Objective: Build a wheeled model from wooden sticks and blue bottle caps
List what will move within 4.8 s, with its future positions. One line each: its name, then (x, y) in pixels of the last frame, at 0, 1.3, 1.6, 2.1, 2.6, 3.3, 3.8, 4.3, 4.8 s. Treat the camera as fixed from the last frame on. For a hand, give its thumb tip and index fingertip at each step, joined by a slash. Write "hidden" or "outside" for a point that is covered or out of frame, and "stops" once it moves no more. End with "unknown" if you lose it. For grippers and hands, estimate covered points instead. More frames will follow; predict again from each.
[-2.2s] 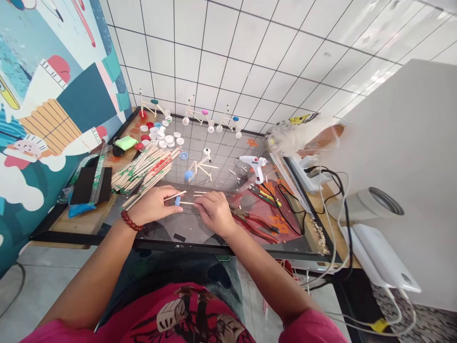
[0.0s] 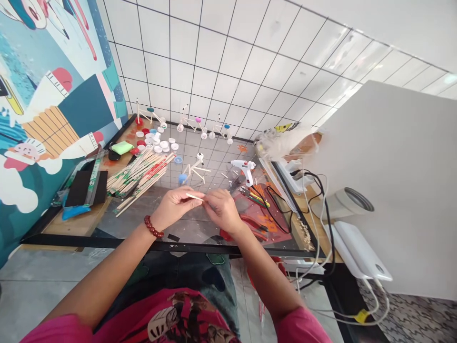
long wooden stick: (196, 197) (216, 191) stops
white hot glue gun: (245, 169) (245, 169) (245, 169) (245, 169) (245, 169) (245, 169) (247, 166) (220, 185) (218, 184)
left hand: (199, 200)/(201, 194) (173, 202)/(172, 193) (174, 205)/(171, 196) (173, 205)/(172, 195) (173, 204)/(172, 194) (172, 204)/(172, 192) (171, 200)/(171, 191) (170, 197)/(169, 187) (170, 197)/(168, 187)
right hand: (203, 201)/(202, 201) (179, 225)/(186, 222) (175, 233)/(184, 229) (180, 225)/(187, 223) (237, 220)/(236, 220) (244, 184)/(253, 177) (244, 173)/(248, 169) (222, 193)/(219, 190) (220, 193)/(217, 189)

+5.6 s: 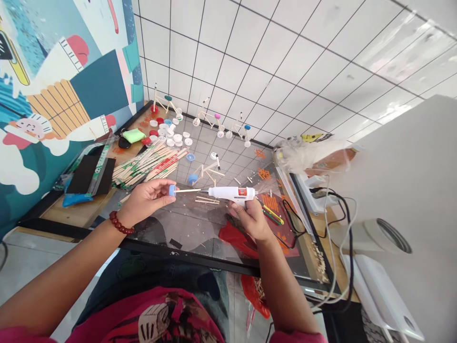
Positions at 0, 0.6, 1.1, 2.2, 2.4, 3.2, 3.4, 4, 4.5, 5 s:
blue bottle cap with wooden axle: (176, 191) (176, 191) (175, 191) (198, 196) (196, 202) (186, 172) (192, 168) (206, 161) (217, 153) (206, 171)
white hot glue gun: (233, 194) (234, 194) (233, 194) (271, 183) (273, 181) (274, 186) (277, 186) (284, 185) (288, 185) (260, 184)
left hand: (177, 198)/(177, 185) (176, 199)/(176, 186) (176, 198)/(176, 186) (198, 201)/(198, 191) (195, 207)/(195, 197) (184, 176)/(189, 174) (190, 173)/(191, 170) (201, 164)/(206, 165) (213, 153)/(216, 156) (207, 178)/(202, 172)
right hand: (232, 203)/(230, 199) (232, 202)/(230, 193) (231, 202)/(229, 195) (257, 190)/(255, 187) (258, 188)/(257, 185) (254, 190)/(256, 187) (255, 189)/(257, 186) (259, 189)/(261, 187) (261, 187)/(261, 187) (245, 189)/(246, 185)

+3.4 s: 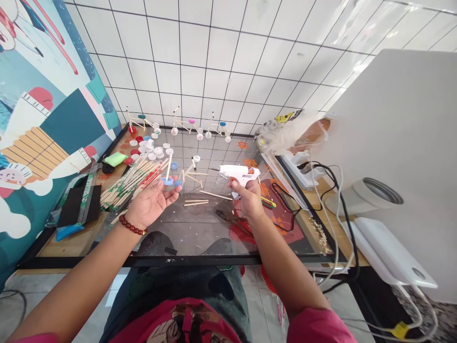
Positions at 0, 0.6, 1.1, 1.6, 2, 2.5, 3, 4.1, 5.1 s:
blue bottle cap with wooden axle: (169, 177) (184, 167) (194, 157) (185, 176) (184, 177) stops
white hot glue gun: (239, 174) (242, 172) (243, 172) (229, 178) stops
left hand: (166, 182)/(169, 179) (180, 170)/(184, 170) (190, 158)/(192, 160) (186, 182)/(183, 178) (187, 183)/(184, 179) (185, 181)/(186, 180) (182, 180)/(190, 183) (189, 187)/(186, 178) (189, 189)/(184, 178)

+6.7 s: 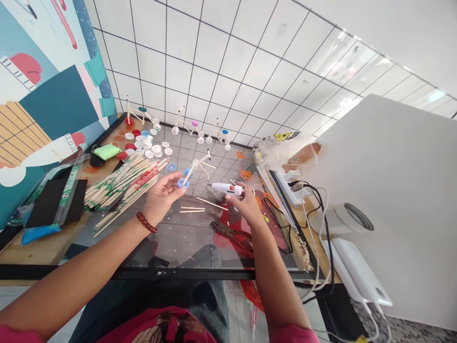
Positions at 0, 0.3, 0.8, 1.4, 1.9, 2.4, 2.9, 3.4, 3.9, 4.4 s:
blue bottle cap with wooden axle: (185, 179) (200, 195) (204, 203) (237, 193) (229, 195) (221, 205) (218, 209) (219, 208) (217, 206) (212, 212)
blue bottle cap: (171, 168) (171, 168) (171, 168) (171, 168) (171, 167) (203, 201) (200, 202) (200, 200) (196, 199) (192, 196)
left hand: (188, 190)/(182, 176) (199, 203)/(197, 193) (204, 213)/(202, 203) (173, 179)/(177, 174) (172, 173)/(171, 166) (202, 206)/(204, 200) (203, 205)/(199, 199) (202, 204)/(200, 196) (197, 201)/(192, 197) (191, 200)/(193, 188)
right hand: (227, 195)/(235, 185) (217, 206)/(228, 190) (200, 216)/(203, 204) (238, 200)/(235, 189) (228, 204)/(228, 194) (207, 206)/(205, 202) (203, 208)/(200, 207) (205, 205)/(201, 205) (209, 207)/(209, 199) (207, 211)/(204, 210)

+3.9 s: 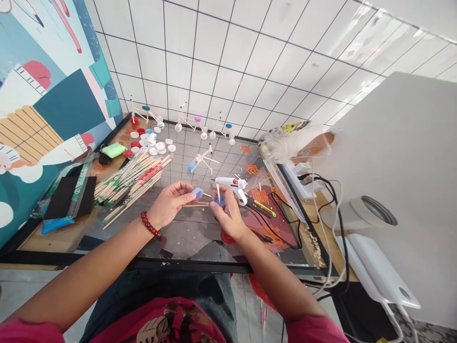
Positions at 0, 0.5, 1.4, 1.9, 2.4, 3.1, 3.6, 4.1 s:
blue bottle cap with wooden axle: (219, 199) (214, 206) (215, 204) (212, 201) (212, 201) (204, 207) (202, 212) (202, 212)
blue bottle cap: (198, 192) (194, 190) (196, 195) (195, 196) (195, 196) (187, 202) (184, 209) (184, 209)
left hand: (198, 195)/(193, 191) (192, 193)/(195, 183) (201, 205)/(200, 190) (199, 204)/(200, 191) (199, 205)/(199, 192) (191, 208)/(190, 198) (183, 218)/(190, 202) (186, 215)/(188, 206)
right hand: (210, 201)/(210, 193) (209, 204)/(206, 203) (209, 202)/(206, 204) (209, 201)/(206, 203) (209, 202)/(206, 203) (200, 215)/(199, 199) (201, 225)/(198, 201) (202, 220)/(201, 208)

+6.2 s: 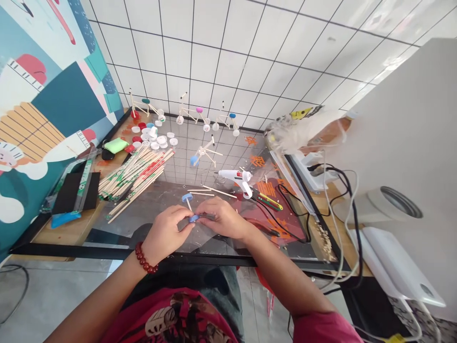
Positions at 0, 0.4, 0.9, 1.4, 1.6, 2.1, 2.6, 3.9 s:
blue bottle cap with wooden axle: (193, 215) (192, 216) (190, 219) (190, 214) (191, 213) (193, 213) (188, 215) (188, 208)
left hand: (191, 219)/(194, 218) (192, 220)/(195, 221) (188, 221)/(193, 224) (181, 206)/(185, 198) (182, 200)/(185, 184) (188, 197)/(188, 188) (184, 200)/(186, 195) (185, 201)/(180, 189)
right hand: (196, 220)/(194, 219) (194, 221)/(192, 221) (193, 222)/(191, 223) (196, 216)/(192, 215) (198, 213)/(193, 214) (206, 212)/(196, 216) (187, 224)/(194, 212) (212, 197)/(211, 197)

